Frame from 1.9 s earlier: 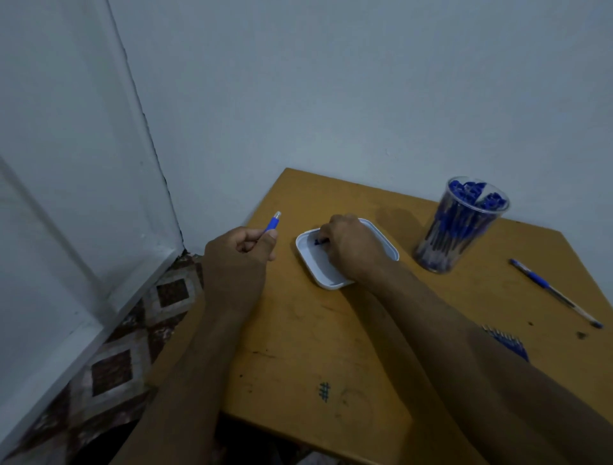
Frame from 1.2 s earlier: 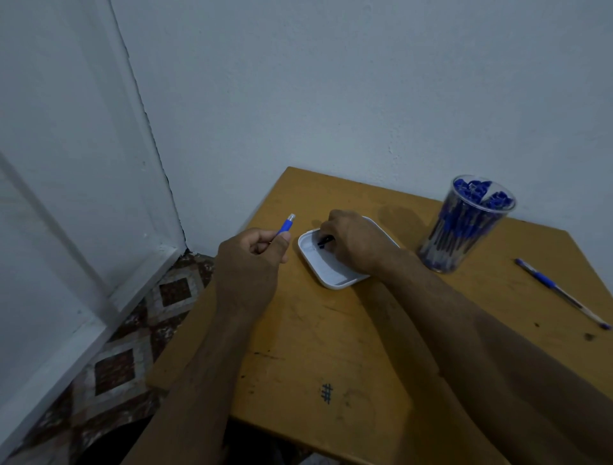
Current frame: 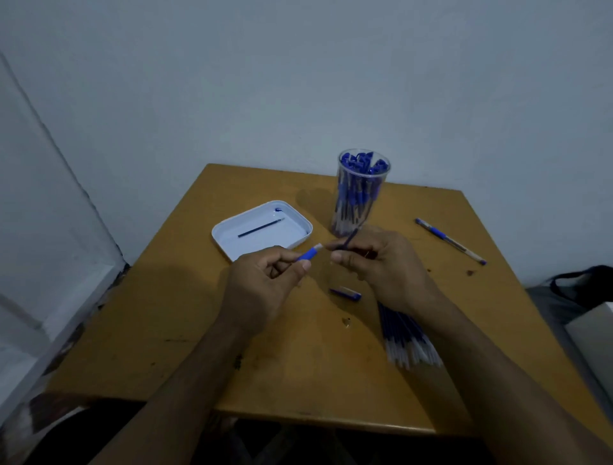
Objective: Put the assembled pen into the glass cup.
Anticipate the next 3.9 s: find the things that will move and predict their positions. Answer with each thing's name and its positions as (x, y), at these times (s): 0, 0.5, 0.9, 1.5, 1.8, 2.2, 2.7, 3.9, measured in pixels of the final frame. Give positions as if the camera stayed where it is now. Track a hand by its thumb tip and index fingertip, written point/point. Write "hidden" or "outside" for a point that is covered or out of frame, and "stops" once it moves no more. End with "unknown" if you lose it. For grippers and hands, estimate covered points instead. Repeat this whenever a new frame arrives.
clear pen with blue grip: (305, 257) (341, 279) (344, 281) (340, 278) (332, 266) (346, 284) stops
blue ink refill: (353, 235) (408, 240) (409, 244) (358, 267) (344, 253) (362, 275) hidden hidden
small metal pen tip: (347, 321) (347, 321) (347, 321) (347, 321) (357, 300) (372, 270) (367, 275) (366, 279)
left hand: (306, 263)/(307, 260) (341, 285)/(344, 281) (343, 289)/(346, 282) (340, 285)/(342, 279) (329, 273)/(332, 272) (344, 290)/(348, 283) (345, 293)/(351, 283) (347, 295)/(350, 284)
right hand: (334, 253)/(329, 249) (391, 245)/(381, 252) (388, 251)/(378, 259) (361, 269)/(353, 276) (340, 321)/(340, 309) (385, 262)/(379, 261) (372, 272)/(366, 272) (364, 274)/(362, 276)

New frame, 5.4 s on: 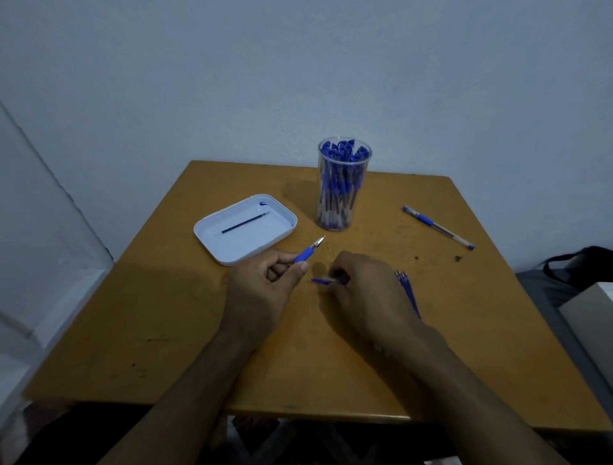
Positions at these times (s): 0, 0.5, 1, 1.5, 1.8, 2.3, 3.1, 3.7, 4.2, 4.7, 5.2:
clear pen with blue grip: (303, 256) (323, 267) (330, 269) (335, 268) (336, 266) (375, 209) (355, 135) (346, 150) (341, 171) hidden hidden
clear pen with blue grip: (438, 227) (438, 227) (438, 227) (438, 227) (438, 227) (438, 227) (438, 227) (438, 227) (438, 227) (438, 227) (452, 225)
clear and blue pen cap: (328, 282) (370, 245) (368, 250) (364, 254) (364, 252) (422, 171) (377, 90) (362, 107) (350, 140) hidden hidden
small metal pen tip: (318, 243) (343, 254) (350, 256) hidden hidden hidden hidden hidden hidden hidden hidden
left hand: (303, 263)/(302, 254) (319, 276)/(321, 261) (324, 278)/(328, 261) (331, 277)/(334, 258) (331, 274)/(335, 260) (325, 260)/(323, 236) (339, 255)/(335, 237) stops
right hand: (331, 279)/(328, 271) (370, 242)/(371, 231) (366, 248)/(367, 237) (362, 252)/(367, 244) (352, 253)/(362, 241) (398, 186)/(413, 160) (369, 106)/(365, 91) (358, 119)/(353, 113) (353, 147)/(346, 152) (428, 221)/(422, 212) (420, 224)/(419, 220)

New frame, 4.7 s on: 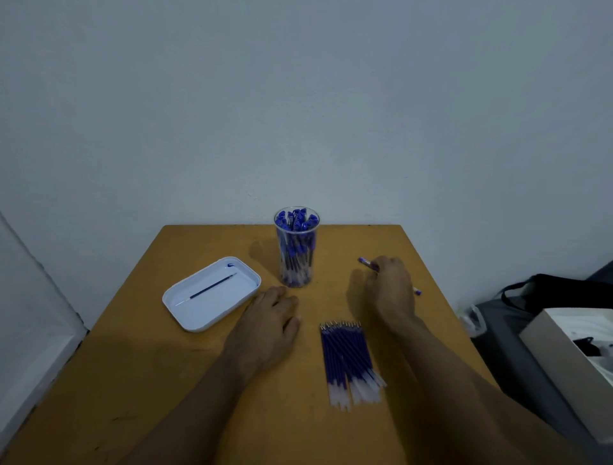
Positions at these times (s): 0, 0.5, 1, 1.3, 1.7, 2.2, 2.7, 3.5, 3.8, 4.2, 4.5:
clear pen with blue grip: (389, 276) (393, 280) (356, 316) (256, 383) (253, 362) (265, 358) (261, 365) (256, 349) (260, 361) (261, 369) (262, 367)
clear and blue pen cap: (367, 263) (363, 268) (333, 278) (299, 316) (295, 328) (301, 330) (304, 324) (294, 330) stops
small metal pen tip: hidden hidden hidden hidden hidden hidden hidden (284, 317) (296, 328) (298, 338) (296, 335)
left hand: (298, 311)/(297, 292) (299, 311)/(297, 291) (295, 318)/(294, 300) (281, 329)/(289, 344) (283, 349)/(288, 344) (281, 345)/(287, 356) (281, 341)/(286, 355) (270, 339)/(270, 319) (280, 350)/(281, 324) (284, 355)/(286, 332) (281, 352)/(284, 331)
right hand: (377, 272)/(373, 264) (373, 275)/(372, 271) (336, 285)/(331, 268) (286, 319)/(294, 318) (288, 330)/(290, 332) (295, 331)/(296, 330) (300, 320)/(301, 322) (295, 326)/(296, 329) (304, 310)/(301, 330) (298, 328)/(300, 341) (294, 327)/(302, 340)

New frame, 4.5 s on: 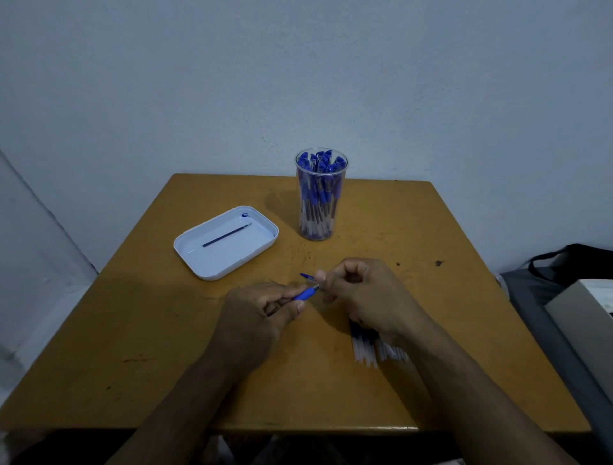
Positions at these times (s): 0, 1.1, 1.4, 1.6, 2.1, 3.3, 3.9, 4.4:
clear pen with blue grip: (300, 297) (295, 286) (290, 279) (290, 282) (295, 286) (298, 291) stops
blue ink refill: hidden (314, 271) (306, 262) (309, 264) (315, 271) (393, 312) stops
small metal pen tip: (321, 285) (332, 264) (314, 303) stops
left hand: (302, 303)/(305, 281) (294, 296)/(296, 276) (288, 288)/(289, 270) (290, 290)/(291, 272) (296, 297)/(298, 279) (299, 298)/(300, 284) stops
right hand: (317, 276)/(326, 291) (331, 263)/(332, 265) (308, 295)/(315, 291) (307, 297)/(310, 289) (314, 270)/(307, 273) (391, 289)/(384, 285) (386, 288)/(379, 282) (385, 286)/(379, 281)

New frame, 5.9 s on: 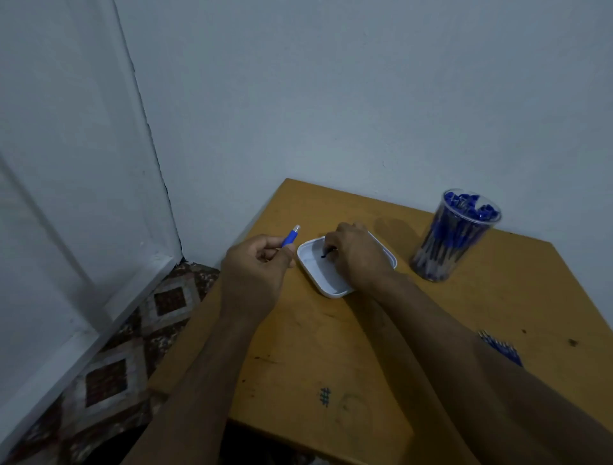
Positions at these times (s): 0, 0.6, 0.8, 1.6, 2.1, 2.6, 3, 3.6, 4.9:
clear pen with blue grip: (288, 240) (386, 277) (416, 299) (442, 330) (446, 334) (445, 336) (434, 310) (443, 334) (449, 339)
blue ink refill: (330, 252) (445, 309) (490, 307) (546, 312) (543, 317) (511, 331) (466, 304) (479, 333) hidden
small metal pen tip: (454, 359) (454, 359) (454, 359) (454, 359) (454, 359) (454, 359) (467, 347) (488, 328) (490, 339)
left hand: (289, 243)/(290, 241) (385, 284)/(389, 274) (416, 306)/(418, 295) (444, 340)/(447, 326) (446, 345)/(454, 330) (446, 345)/(450, 328) (427, 318)/(434, 312) (441, 342)/(446, 326) (439, 347)/(443, 327)
right hand: (332, 250)/(324, 253) (438, 297)/(431, 290) (464, 304)/(465, 303) (512, 307)/(502, 309) (509, 311)/(496, 315) (488, 320)/(476, 335) (439, 352)/(435, 348) (494, 321)/(486, 321) (489, 320)/(481, 350)

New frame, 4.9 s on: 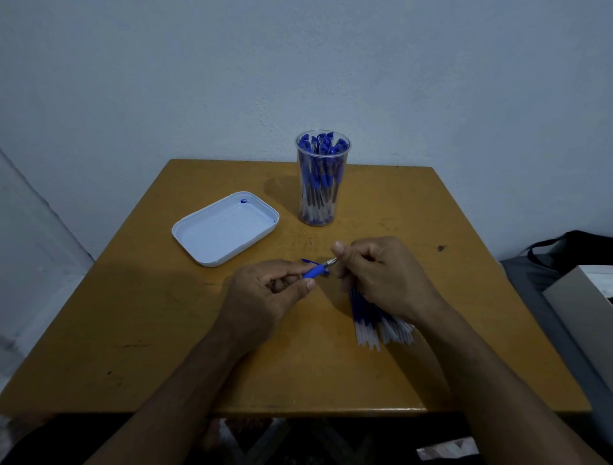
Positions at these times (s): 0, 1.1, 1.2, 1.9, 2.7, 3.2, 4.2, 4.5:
clear pen with blue grip: (311, 273) (282, 247) (279, 245) (292, 251) (307, 258) (313, 257) (362, 111) (334, 89)
clear and blue pen cap: (317, 266) (317, 266) (312, 264) (323, 242) (328, 238) (333, 238) (420, 23) (362, 2)
small metal pen tip: (331, 262) (295, 230) (291, 226) (307, 235) (324, 245) hidden hidden hidden
left hand: (308, 283)/(311, 264) (282, 255)/(281, 242) (277, 252)/(274, 239) (288, 259)/(292, 240) (302, 269)/(302, 246) (310, 268)/(311, 252) (322, 254)/(317, 238) (322, 254)/(317, 236)
right hand: (334, 245)/(337, 274) (319, 260)/(319, 247) (315, 268)/(317, 259) (334, 245)/(326, 238) (336, 238)/(333, 232) (329, 246)/(337, 230) (384, 86)/(401, 48) (350, 62)/(354, 26)

